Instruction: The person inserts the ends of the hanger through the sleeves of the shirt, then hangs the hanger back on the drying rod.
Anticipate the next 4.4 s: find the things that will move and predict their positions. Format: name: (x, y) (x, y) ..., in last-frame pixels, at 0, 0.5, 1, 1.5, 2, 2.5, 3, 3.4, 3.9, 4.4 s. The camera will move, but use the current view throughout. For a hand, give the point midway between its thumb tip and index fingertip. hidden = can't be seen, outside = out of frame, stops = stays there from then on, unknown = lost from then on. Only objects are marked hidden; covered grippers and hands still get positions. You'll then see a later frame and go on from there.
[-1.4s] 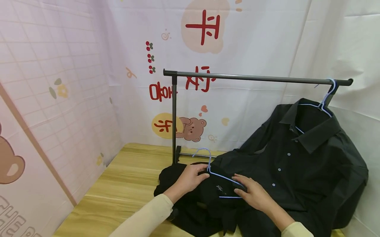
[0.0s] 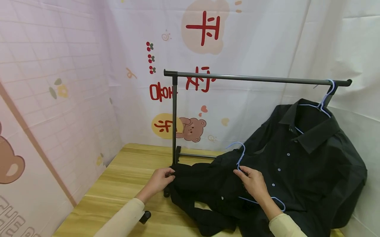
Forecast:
light blue wire hanger: (239, 167) (241, 166) (249, 164) (250, 167) (252, 168) (250, 170) (250, 173) (247, 174) (247, 176) (246, 177)
black button-up shirt: (211, 191) (211, 188) (212, 183) (211, 182) (212, 181) (211, 181) (211, 182) (209, 183) stops
left hand: (176, 177) (164, 179) (152, 180) (142, 176) (135, 177) (127, 179) (133, 177) (145, 178) (146, 184) (146, 186)
right hand: (235, 171) (238, 171) (245, 167) (247, 170) (250, 170) (250, 173) (248, 175) (246, 177) (246, 179) (245, 180)

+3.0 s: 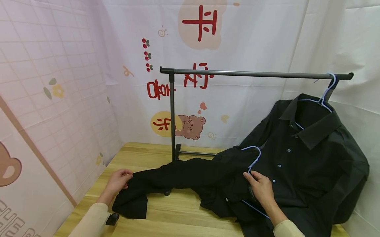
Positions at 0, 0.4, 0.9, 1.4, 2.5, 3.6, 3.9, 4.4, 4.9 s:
light blue wire hanger: (249, 170) (247, 171) (247, 173) (245, 175) (230, 164) (212, 143) (210, 138) (211, 134) (201, 138)
black button-up shirt: (211, 180) (209, 181) (209, 181) (208, 182) (203, 179) (198, 173) (198, 170) stops
left hand: (132, 176) (144, 178) (145, 183) (145, 185) (188, 162) (181, 158) (180, 156) (181, 154) (172, 153)
right hand: (248, 172) (245, 174) (245, 176) (245, 178) (227, 167) (235, 169) (234, 176) (226, 180) (247, 165)

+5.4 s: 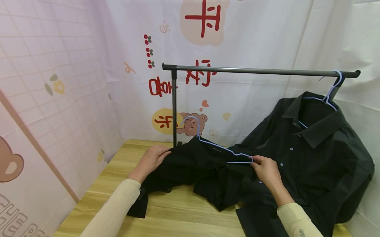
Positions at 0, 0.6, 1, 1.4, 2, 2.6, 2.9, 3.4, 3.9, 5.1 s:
light blue wire hanger: (199, 138) (204, 141) (206, 143) (200, 141) (215, 135) (196, 146) (191, 145) (194, 148) (194, 150) (234, 132)
black button-up shirt: (197, 167) (200, 168) (198, 169) (198, 169) (198, 165) (196, 171) (195, 171) (195, 173) (196, 174) (209, 163)
left hand: (171, 153) (176, 156) (178, 156) (171, 154) (153, 152) (171, 155) (167, 154) (169, 158) (170, 160) (156, 162)
right hand: (252, 160) (239, 157) (217, 161) (232, 158) (241, 155) (226, 163) (226, 166) (223, 169) (224, 172) (255, 162)

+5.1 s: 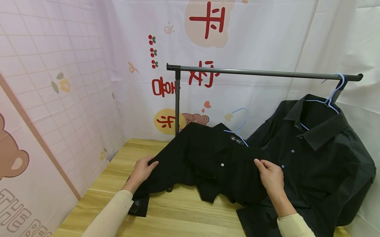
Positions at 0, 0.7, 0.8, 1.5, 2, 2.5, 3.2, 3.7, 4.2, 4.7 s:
light blue wire hanger: (236, 133) (250, 130) (252, 130) (257, 132) (258, 132) (261, 132) (256, 132) (250, 130) stops
black button-up shirt: (211, 163) (217, 159) (218, 159) (219, 159) (220, 159) (221, 159) (220, 159) stops
left hand: (158, 162) (158, 169) (157, 171) (141, 175) (136, 172) (135, 169) (158, 167) (182, 171) (192, 175) (189, 169)
right hand: (257, 163) (265, 163) (267, 162) (269, 164) (271, 166) (270, 167) (266, 166) (261, 165) stops

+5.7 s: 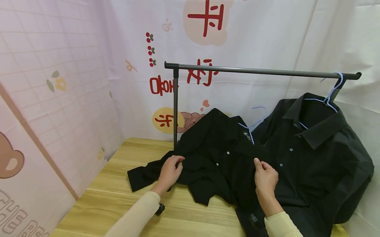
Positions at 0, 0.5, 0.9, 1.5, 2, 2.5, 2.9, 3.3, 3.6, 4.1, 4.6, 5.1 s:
light blue wire hanger: (249, 129) (241, 127) (241, 128) (240, 128) (245, 128) (242, 123) (249, 120) (255, 121) (258, 123) (258, 123) (257, 125) (264, 127)
black button-up shirt: (215, 159) (209, 155) (210, 157) (210, 157) (213, 157) (210, 154) (215, 153) (218, 155) (219, 158) (217, 163) (217, 164) (217, 168)
left hand: (184, 162) (224, 174) (237, 187) (241, 193) (235, 185) (239, 181) (217, 194) (190, 186) (159, 178) (166, 180) (180, 173) (142, 183)
right hand: (257, 166) (249, 165) (248, 167) (247, 166) (251, 165) (250, 161) (257, 159) (262, 159) (264, 159) (263, 160) (264, 163) (269, 164)

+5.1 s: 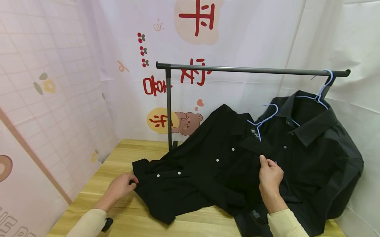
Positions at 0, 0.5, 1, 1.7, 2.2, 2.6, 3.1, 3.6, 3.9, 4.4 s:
light blue wire hanger: (257, 126) (252, 126) (252, 126) (254, 127) (258, 130) (261, 130) (260, 130) (267, 130) (266, 127) (261, 125)
black button-up shirt: (211, 168) (204, 172) (205, 173) (205, 173) (207, 175) (206, 180) (206, 180) (206, 176) stops
left hand: (136, 184) (153, 168) (179, 165) (171, 159) (141, 176) unknown

